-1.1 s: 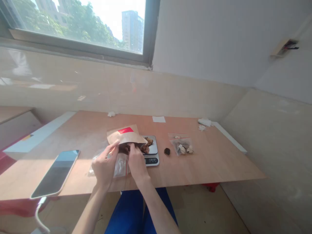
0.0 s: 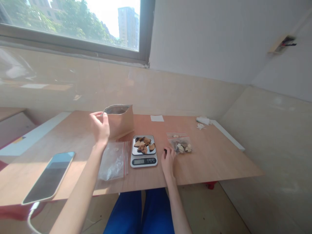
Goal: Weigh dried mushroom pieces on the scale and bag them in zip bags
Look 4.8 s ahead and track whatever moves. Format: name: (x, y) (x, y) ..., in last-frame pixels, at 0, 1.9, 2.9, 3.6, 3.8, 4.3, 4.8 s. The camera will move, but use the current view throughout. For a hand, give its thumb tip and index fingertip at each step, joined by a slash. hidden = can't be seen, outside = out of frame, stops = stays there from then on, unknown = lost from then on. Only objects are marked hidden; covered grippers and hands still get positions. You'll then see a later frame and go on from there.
brown paper pouch with red label: (120, 122) (126, 136) (116, 119) stops
small brown mushroom piece: hidden hidden (150, 147) (150, 148) (150, 147) (150, 147) (159, 141)
left hand: (105, 114)/(102, 113) (119, 147)/(119, 145) (110, 116)/(96, 110) (125, 159)/(119, 160) (126, 160)/(120, 163) (122, 160)/(120, 165) (122, 160)/(120, 165)
right hand: (165, 152)/(163, 148) (126, 142)/(120, 140) (153, 149)/(147, 148) (152, 150)/(149, 146) (153, 151)/(152, 145) (155, 157)/(151, 154) (160, 141)/(158, 140)

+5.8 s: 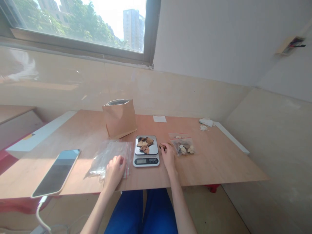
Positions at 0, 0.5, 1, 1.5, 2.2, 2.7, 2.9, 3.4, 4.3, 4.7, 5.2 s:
clear zip bag with red seal: (110, 157) (110, 157) (110, 157) (110, 157) (113, 161) (119, 164) (122, 163) (124, 159) (121, 163) (116, 157) (129, 149)
small brown mushroom piece: (161, 146) (153, 149) hidden hidden hidden hidden hidden hidden hidden hidden hidden
left hand: (124, 159)/(123, 165) (124, 159)/(123, 165) (124, 159)/(123, 165) (124, 159)/(123, 165) (126, 167)/(126, 171) (112, 155)/(113, 160) (117, 151)/(118, 156) (118, 148)/(120, 151) (115, 153)/(114, 161) (108, 152)/(108, 158) (126, 142)/(125, 147)
right hand: (163, 148)/(160, 145) (159, 144)/(157, 142) (169, 159)/(164, 158) (169, 158)/(164, 159) (152, 162)/(148, 159) (150, 162)/(146, 164) (156, 164)/(153, 165) (151, 152)/(150, 145) (177, 161)/(175, 157) (173, 154)/(169, 151) (153, 148)/(152, 143)

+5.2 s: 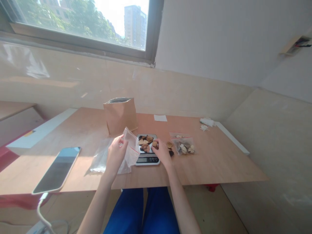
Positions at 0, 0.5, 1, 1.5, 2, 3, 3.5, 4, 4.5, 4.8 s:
clear zip bag with red seal: (130, 148) (129, 155) (129, 151) (127, 148) (128, 150) (131, 154) (131, 155) (131, 153) (135, 157) (141, 162)
pile of dried mushroom pieces: (147, 144) (144, 145) (146, 142) (144, 142) (148, 143) (134, 149) (133, 153) (133, 151) (138, 158) (142, 163)
left hand: (127, 141)/(126, 146) (126, 144)/(125, 149) (125, 143)/(122, 151) (123, 144)/(121, 150) (122, 145)/(119, 152) (124, 146)/(123, 153) (124, 147)/(121, 154) (121, 147)/(119, 154) (119, 153)/(117, 150) (127, 153)/(128, 153)
right hand: (153, 147)/(153, 142) (144, 140)/(141, 133) (146, 151)/(143, 148) (145, 136)/(144, 133) (146, 144)/(145, 139) (139, 134)/(131, 131) (144, 139)/(143, 137) (143, 135)/(142, 132) (147, 147)/(141, 149) (158, 149)/(149, 146)

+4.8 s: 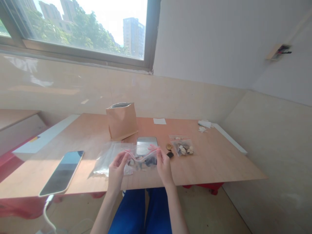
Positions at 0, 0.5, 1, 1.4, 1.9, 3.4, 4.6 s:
clear zip bag with red seal: (142, 162) (145, 163) (141, 164) (143, 164) (143, 165) (146, 171) (145, 170)
pile of dried mushroom pieces: (143, 163) (146, 166) (143, 166) (145, 167) (144, 166) (146, 174) (144, 174)
left hand: (129, 154)/(129, 154) (129, 152)/(129, 153) (125, 153)/(123, 155) (129, 154)/(130, 156) (129, 156)/(130, 159) (138, 163)/(139, 163) (143, 164)/(143, 163)
right hand: (158, 149)/(149, 147) (164, 150)/(159, 154) (164, 152)/(158, 156) (161, 154)/(157, 157) (162, 155)/(157, 159) (155, 162)/(153, 164) (147, 163)/(146, 165)

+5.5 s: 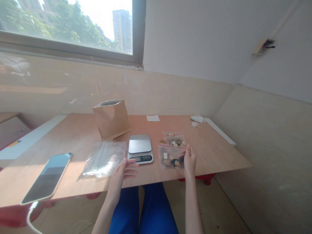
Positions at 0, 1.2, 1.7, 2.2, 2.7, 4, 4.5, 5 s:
brown paper pouch with red label: (112, 120) (112, 120) (112, 120) (112, 120) (121, 130) (122, 136) stops
clear zip bag with red seal: (172, 157) (181, 148) stops
pile of dried mushroom pieces: (173, 162) (181, 150) stops
dark dried mushroom piece: hidden (163, 145) (144, 143) stops
round tan mushroom slice: (162, 142) (162, 143) (142, 140) stops
left hand: (129, 157)/(136, 160) (120, 159)/(125, 165) (115, 155)/(121, 161) (107, 103)/(99, 97) (116, 122)/(110, 120) (116, 150)/(120, 144) (115, 150)/(118, 143) (110, 146)/(113, 141)
right hand: (189, 143)/(181, 153) (164, 148)/(158, 145) (142, 140)/(138, 139) (153, 137)/(150, 134) (129, 138)/(122, 131) (118, 141)/(119, 133) (126, 149)/(118, 144) (140, 145)/(137, 145)

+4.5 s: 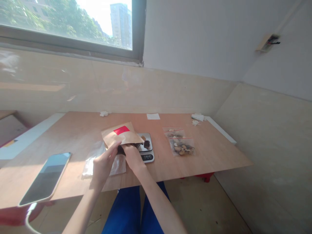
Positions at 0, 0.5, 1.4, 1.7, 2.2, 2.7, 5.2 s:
brown paper pouch with red label: (122, 136) (120, 136) (119, 137) (120, 138) (120, 135) (117, 132) (115, 137)
left hand: (116, 150)/(119, 143) (110, 146)/(114, 141) (111, 153)/(114, 147) (112, 152)/(115, 147) (113, 146)/(115, 141) (105, 132)/(105, 127) (104, 149)/(105, 146)
right hand: (127, 148)/(118, 143) (141, 144)/(137, 144) (111, 140)/(112, 138) (114, 144)/(115, 136) (120, 146)/(119, 147) (134, 133)/(134, 134) (110, 144)/(108, 138)

